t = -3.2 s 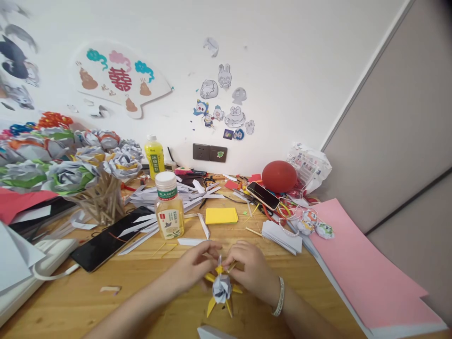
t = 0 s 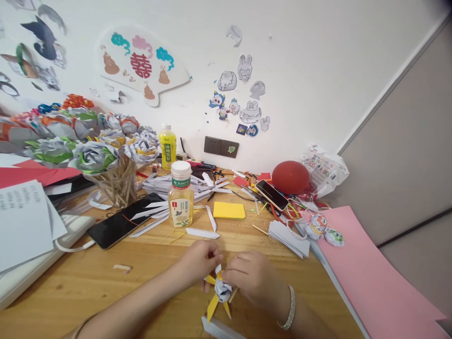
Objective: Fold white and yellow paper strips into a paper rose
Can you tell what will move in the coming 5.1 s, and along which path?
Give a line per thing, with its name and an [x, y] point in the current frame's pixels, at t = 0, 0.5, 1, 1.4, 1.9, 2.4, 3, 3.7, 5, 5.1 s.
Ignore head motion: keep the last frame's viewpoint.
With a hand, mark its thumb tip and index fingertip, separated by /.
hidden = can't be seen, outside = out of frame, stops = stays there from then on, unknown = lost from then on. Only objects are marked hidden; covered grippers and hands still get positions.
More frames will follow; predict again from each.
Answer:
white and yellow paper rose: [222, 289] [225, 290] [224, 291] [227, 279] [226, 279] [224, 286] [225, 264] [228, 262] [228, 279] [227, 281]
short wooden stick: [233, 295] [237, 281] [238, 286] [245, 265] [241, 271] [237, 270] [241, 261] [246, 252] [246, 246] [244, 247]
left hand: [224, 258]/[218, 265] [229, 258]/[218, 266] [231, 258]/[219, 266] [230, 248]/[218, 257] [228, 247]/[217, 257] [229, 254]/[219, 263] [227, 239]/[217, 250] [230, 250]/[232, 247] [233, 258]/[225, 260] [233, 259]/[223, 261]
right hand: [223, 279]/[224, 285] [224, 274]/[218, 279] [225, 280]/[218, 284] [233, 257]/[222, 259] [230, 263]/[219, 266] [225, 264]/[221, 276] [242, 241]/[233, 238] [234, 250]/[231, 240] [229, 259]/[237, 255] [228, 259]/[236, 255]

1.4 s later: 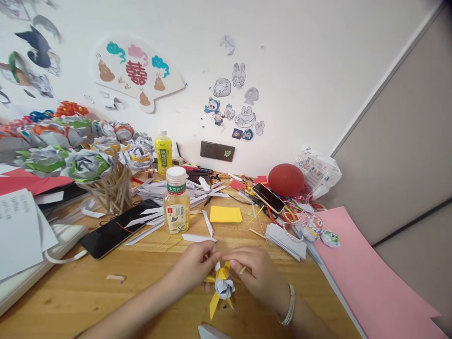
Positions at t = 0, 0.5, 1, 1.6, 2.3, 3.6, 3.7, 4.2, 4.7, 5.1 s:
white and yellow paper rose: [224, 285] [222, 285] [221, 293] [222, 270] [225, 268] [226, 285] [224, 287] [224, 285] [223, 288] [215, 290]
short wooden stick: [242, 270] [238, 277] [234, 275] [238, 266] [243, 257] [242, 251] [241, 252] [236, 260] [235, 266] [231, 275]
left hand: [227, 253]/[215, 263] [225, 253]/[214, 263] [226, 259]/[215, 269] [223, 244]/[214, 255] [227, 255]/[229, 252] [229, 263]/[222, 266] [229, 264]/[220, 266] [222, 266]/[220, 269] [228, 263]/[223, 263] [229, 257]/[218, 263]
right hand: [229, 263]/[219, 265] [227, 269]/[216, 272] [222, 270]/[218, 282] [239, 246]/[229, 243] [231, 255]/[228, 245] [226, 264]/[234, 260] [225, 264]/[233, 260] [229, 263]/[228, 261] [228, 270]/[227, 274] [221, 270]/[216, 271]

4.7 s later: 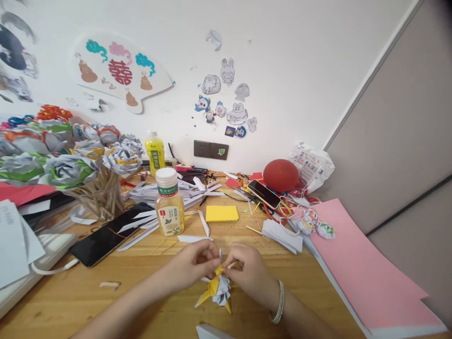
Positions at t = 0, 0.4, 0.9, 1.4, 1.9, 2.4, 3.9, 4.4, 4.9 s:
white and yellow paper rose: [220, 287] [212, 290] [212, 289] [208, 282] [219, 264] [221, 256] [221, 266] [222, 268] [220, 262]
short wooden stick: [232, 265] [227, 274] [231, 276] [227, 288] hidden hidden hidden hidden [237, 248]
left hand: [223, 262]/[219, 262] [225, 256]/[215, 263] [222, 253]/[213, 260] [219, 248]/[209, 255] [217, 237]/[213, 245] [219, 243]/[210, 241] [219, 270]/[231, 263] [218, 269]/[228, 262] [218, 263]/[228, 256]
right hand: [225, 269]/[223, 273] [218, 270]/[213, 271] [215, 281]/[209, 272] [213, 286]/[205, 273] [229, 250]/[226, 246] [234, 241]/[230, 238] [226, 244]/[230, 253] [229, 243]/[232, 254] [235, 238]/[228, 245]

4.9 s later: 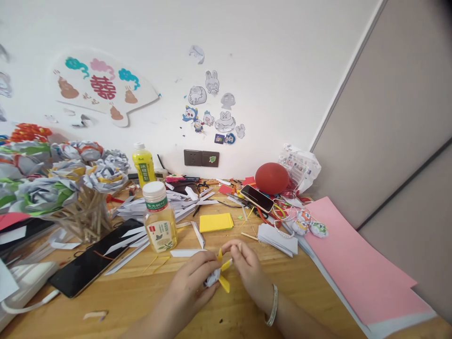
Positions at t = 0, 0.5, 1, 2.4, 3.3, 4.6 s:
white and yellow paper rose: [215, 276] [211, 283] [210, 284] [208, 282] [207, 272] [213, 263]
short wooden stick: [232, 259] [237, 255] [237, 254] [235, 258] [236, 282] [236, 259]
left hand: [213, 277]/[223, 268] [218, 282]/[223, 276] [217, 280]/[219, 282] [214, 274]/[216, 279] [213, 262]/[216, 262] [217, 276]/[214, 253]
right hand: [229, 249]/[223, 256] [222, 259]/[223, 261] [221, 256]/[224, 261] [223, 256]/[220, 259] [221, 270]/[214, 274] [225, 259]/[225, 263]

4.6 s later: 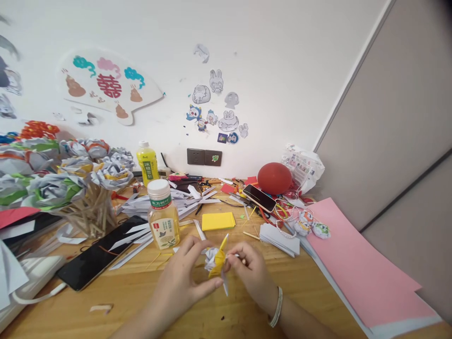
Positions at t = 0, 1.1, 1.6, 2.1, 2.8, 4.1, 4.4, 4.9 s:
short wooden stick: [238, 257] [231, 252] [228, 255] [222, 263] [225, 251] hidden hidden hidden
left hand: [220, 273]/[217, 251] [216, 270]/[220, 251] [208, 262]/[217, 241] [210, 268]/[217, 254] [213, 263]/[218, 272] [209, 260]/[216, 267] stops
right hand: [227, 256]/[227, 261] [227, 256]/[224, 250] [231, 254]/[227, 255] [221, 265]/[216, 263] [218, 265]/[218, 270] [220, 265]/[217, 270] [221, 267]/[218, 271] [218, 266]/[215, 267]

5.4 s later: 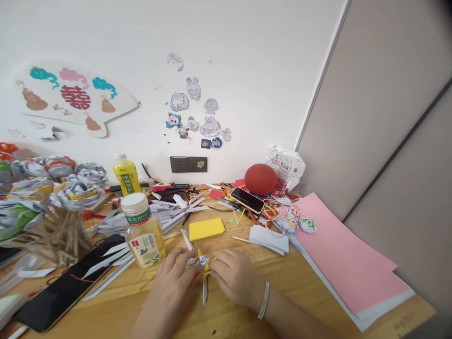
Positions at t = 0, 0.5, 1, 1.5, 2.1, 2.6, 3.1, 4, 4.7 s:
white and yellow paper rose: [203, 266] [206, 266] [204, 268] [203, 269] [200, 271] [200, 275] [204, 275] [203, 269] [203, 268]
short wooden stick: [211, 269] [218, 255] [212, 262] [211, 264] [210, 267] [208, 274] [213, 275] [207, 276] [207, 276]
left hand: [194, 270]/[203, 269] [195, 270]/[204, 268] [196, 268]/[203, 271] [194, 271]/[201, 275] [201, 286]/[203, 263] [197, 282]/[204, 268] [193, 283]/[204, 273] [200, 276]/[203, 279] [201, 276]/[204, 280]
right hand: [213, 272]/[211, 274] [221, 257]/[216, 257] [217, 263]/[210, 265] [216, 265]/[209, 268] [216, 268]/[208, 270] [213, 274]/[205, 276] [213, 276]/[209, 279] stops

